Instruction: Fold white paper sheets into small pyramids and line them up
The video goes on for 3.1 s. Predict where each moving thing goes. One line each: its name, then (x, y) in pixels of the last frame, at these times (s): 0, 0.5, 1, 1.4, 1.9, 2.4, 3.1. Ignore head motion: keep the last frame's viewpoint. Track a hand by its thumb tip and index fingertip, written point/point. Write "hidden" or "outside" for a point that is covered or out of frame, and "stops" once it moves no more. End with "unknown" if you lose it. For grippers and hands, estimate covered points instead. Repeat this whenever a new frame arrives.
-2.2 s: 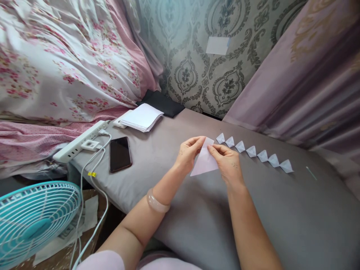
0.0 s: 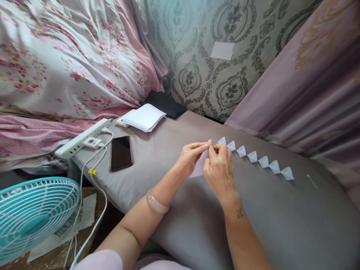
white folded paper triangle: (200, 164) (207, 166) (207, 169) (208, 176) (218, 185) (220, 187) (222, 181)
left hand: (210, 145)/(210, 144) (212, 149)/(210, 149) (212, 149)/(207, 152) (213, 157)/(208, 158) (224, 164)/(219, 168) (229, 169)/(222, 168) (224, 169)/(222, 169)
right hand: (212, 158)/(207, 140) (216, 147)/(209, 149) (209, 151)/(206, 154) (208, 159)/(209, 162) (219, 169)/(219, 172) (224, 171)/(222, 172) (230, 169)/(226, 168)

